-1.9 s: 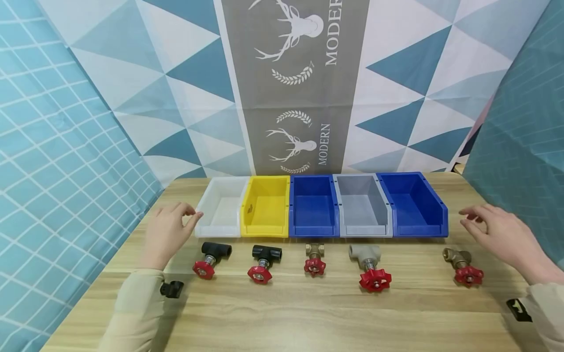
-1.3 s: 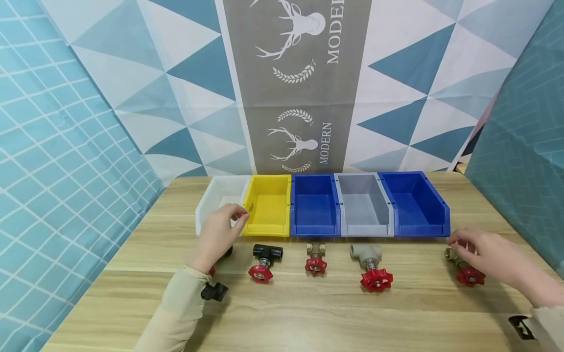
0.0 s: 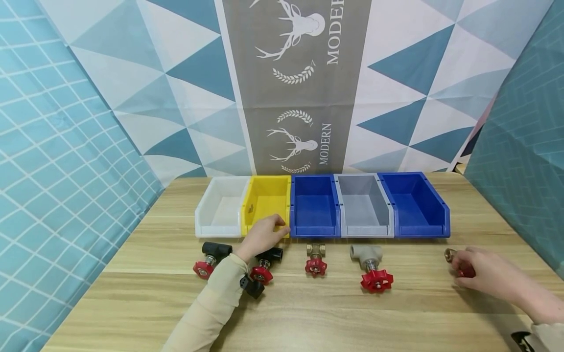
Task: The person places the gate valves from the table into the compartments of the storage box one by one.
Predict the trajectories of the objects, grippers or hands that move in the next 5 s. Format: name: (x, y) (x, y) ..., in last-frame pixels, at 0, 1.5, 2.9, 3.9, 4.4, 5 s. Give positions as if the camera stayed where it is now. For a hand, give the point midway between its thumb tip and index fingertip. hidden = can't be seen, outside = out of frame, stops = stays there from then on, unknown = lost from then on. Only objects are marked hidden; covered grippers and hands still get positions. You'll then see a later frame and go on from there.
brass gate valve with red handwheel: (463, 265) (462, 260) (442, 234) (415, 212) (409, 209) (407, 209)
right hand: (453, 281) (461, 272) (437, 242) (413, 217) (404, 214) (401, 214)

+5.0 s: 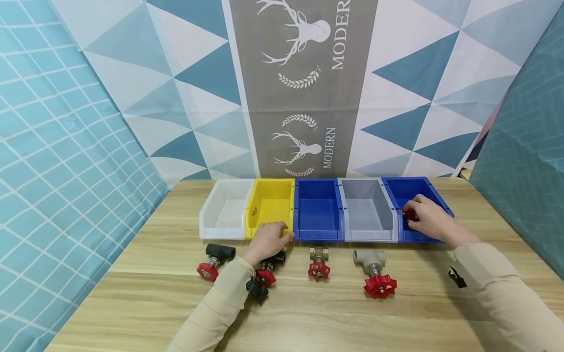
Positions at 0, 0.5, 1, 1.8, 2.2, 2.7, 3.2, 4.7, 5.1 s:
right hand: (405, 219) (404, 221) (404, 223) (406, 220) (390, 237) (371, 268) (367, 291) (372, 277) (371, 273)

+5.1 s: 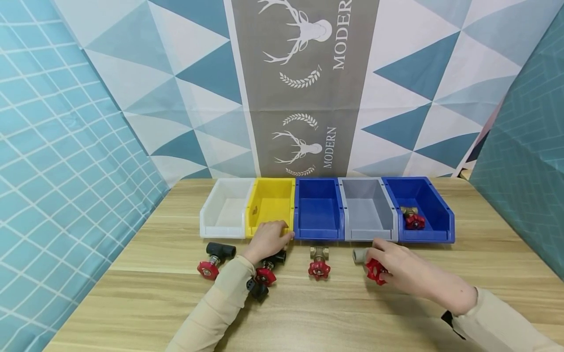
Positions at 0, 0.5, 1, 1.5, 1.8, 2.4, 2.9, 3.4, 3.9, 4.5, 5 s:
gray gate valve with large red handwheel: (372, 265) (372, 262) (372, 254) (371, 226) (370, 217) (363, 214) (362, 214) (359, 214) (359, 213) (360, 211) (366, 213)
right hand: (371, 272) (371, 262) (371, 253) (371, 223) (368, 216) (359, 215) (358, 214) (354, 217) (355, 221) (354, 215) (316, 244)

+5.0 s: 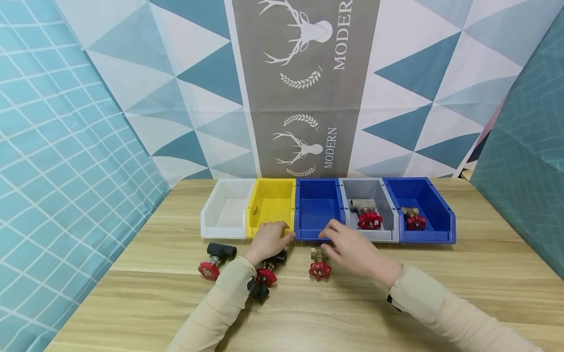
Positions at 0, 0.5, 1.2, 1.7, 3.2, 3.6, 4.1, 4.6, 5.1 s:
small brass gate valve with red handwheel: (320, 263) (316, 267) (315, 266) (317, 257) (316, 216) stops
right hand: (316, 245) (304, 277) (308, 273) (309, 258) (309, 217) stops

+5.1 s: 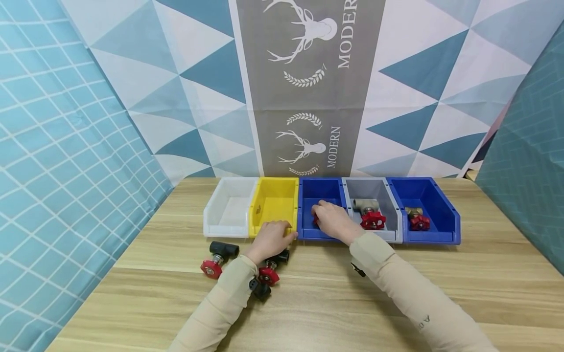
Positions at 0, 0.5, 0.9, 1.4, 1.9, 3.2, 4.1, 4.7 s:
black gate valve with red handwheel: (272, 266) (272, 266) (272, 266) (271, 266) (271, 266) (274, 243) (272, 215) (278, 210)
left hand: (289, 233) (282, 225) (279, 255) (272, 273) (270, 276) (272, 236) (270, 205) (272, 207)
right hand: (310, 218) (324, 208) (334, 206) stops

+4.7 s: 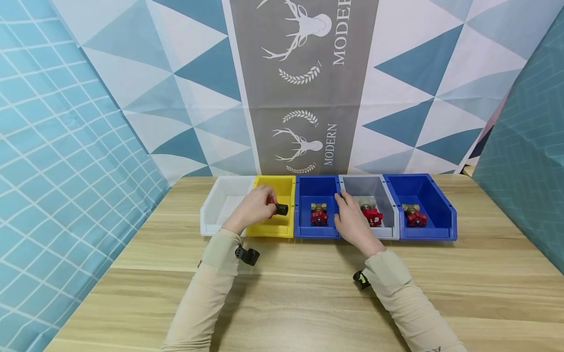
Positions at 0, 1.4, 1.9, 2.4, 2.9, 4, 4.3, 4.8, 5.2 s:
left hand: (269, 206) (273, 214) (274, 221) (274, 221) (266, 217) (219, 262) stops

